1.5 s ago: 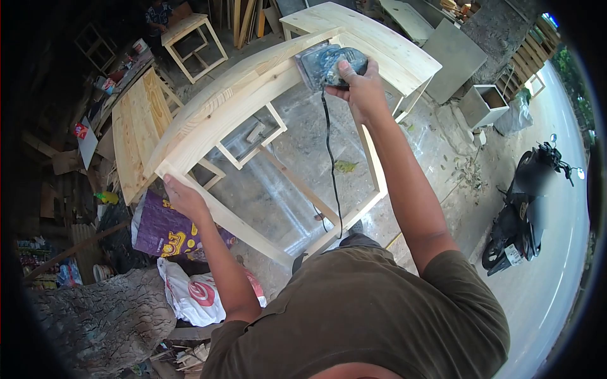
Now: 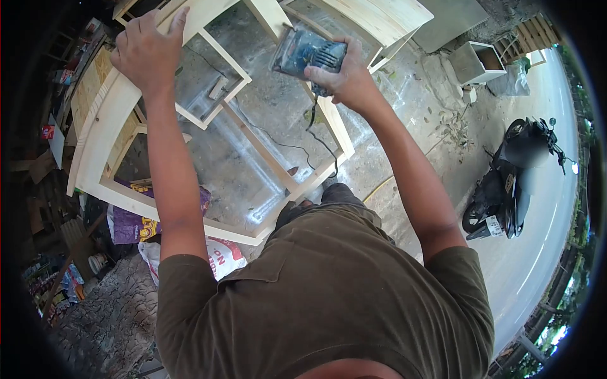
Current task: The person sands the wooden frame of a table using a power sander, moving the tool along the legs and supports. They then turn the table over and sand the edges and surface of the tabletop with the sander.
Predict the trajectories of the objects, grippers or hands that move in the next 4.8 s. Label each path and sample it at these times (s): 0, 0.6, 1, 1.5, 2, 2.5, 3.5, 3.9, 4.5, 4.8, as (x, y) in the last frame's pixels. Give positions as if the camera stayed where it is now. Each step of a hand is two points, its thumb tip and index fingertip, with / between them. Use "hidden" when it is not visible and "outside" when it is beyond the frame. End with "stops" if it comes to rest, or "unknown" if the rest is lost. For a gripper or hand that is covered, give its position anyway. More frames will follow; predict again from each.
blue power sander: (308, 55) (358, 145) (336, 71) (325, 85) (302, 116) (291, 123) (284, 111) (291, 106) (307, 123) (301, 107)
left hand: (181, 11)/(153, 15) (168, 12)/(149, 12) (229, 41)/(191, 32) (341, 85)/(302, 101) (299, 122)/(271, 122) (262, 125)/(273, 113) (271, 130)/(257, 101) (283, 132)/(272, 102) (311, 137)/(292, 129) (300, 118)/(286, 120)
right hand: (306, 73)/(335, 45) (359, 161)/(373, 136) (348, 108)/(343, 67) (359, 112)/(335, 68) outside outside stops

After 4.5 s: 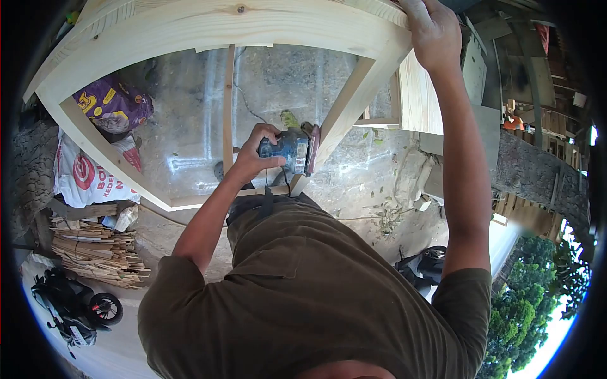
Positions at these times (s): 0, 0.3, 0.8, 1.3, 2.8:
blue power sander: (290, 150) (300, 134) (305, 107) (307, 108) (308, 76)
left hand: (282, 165)/(273, 143) (289, 144)/(275, 133) (288, 109)/(282, 96) (287, 110)/(280, 97) (281, 67)/(283, 51)

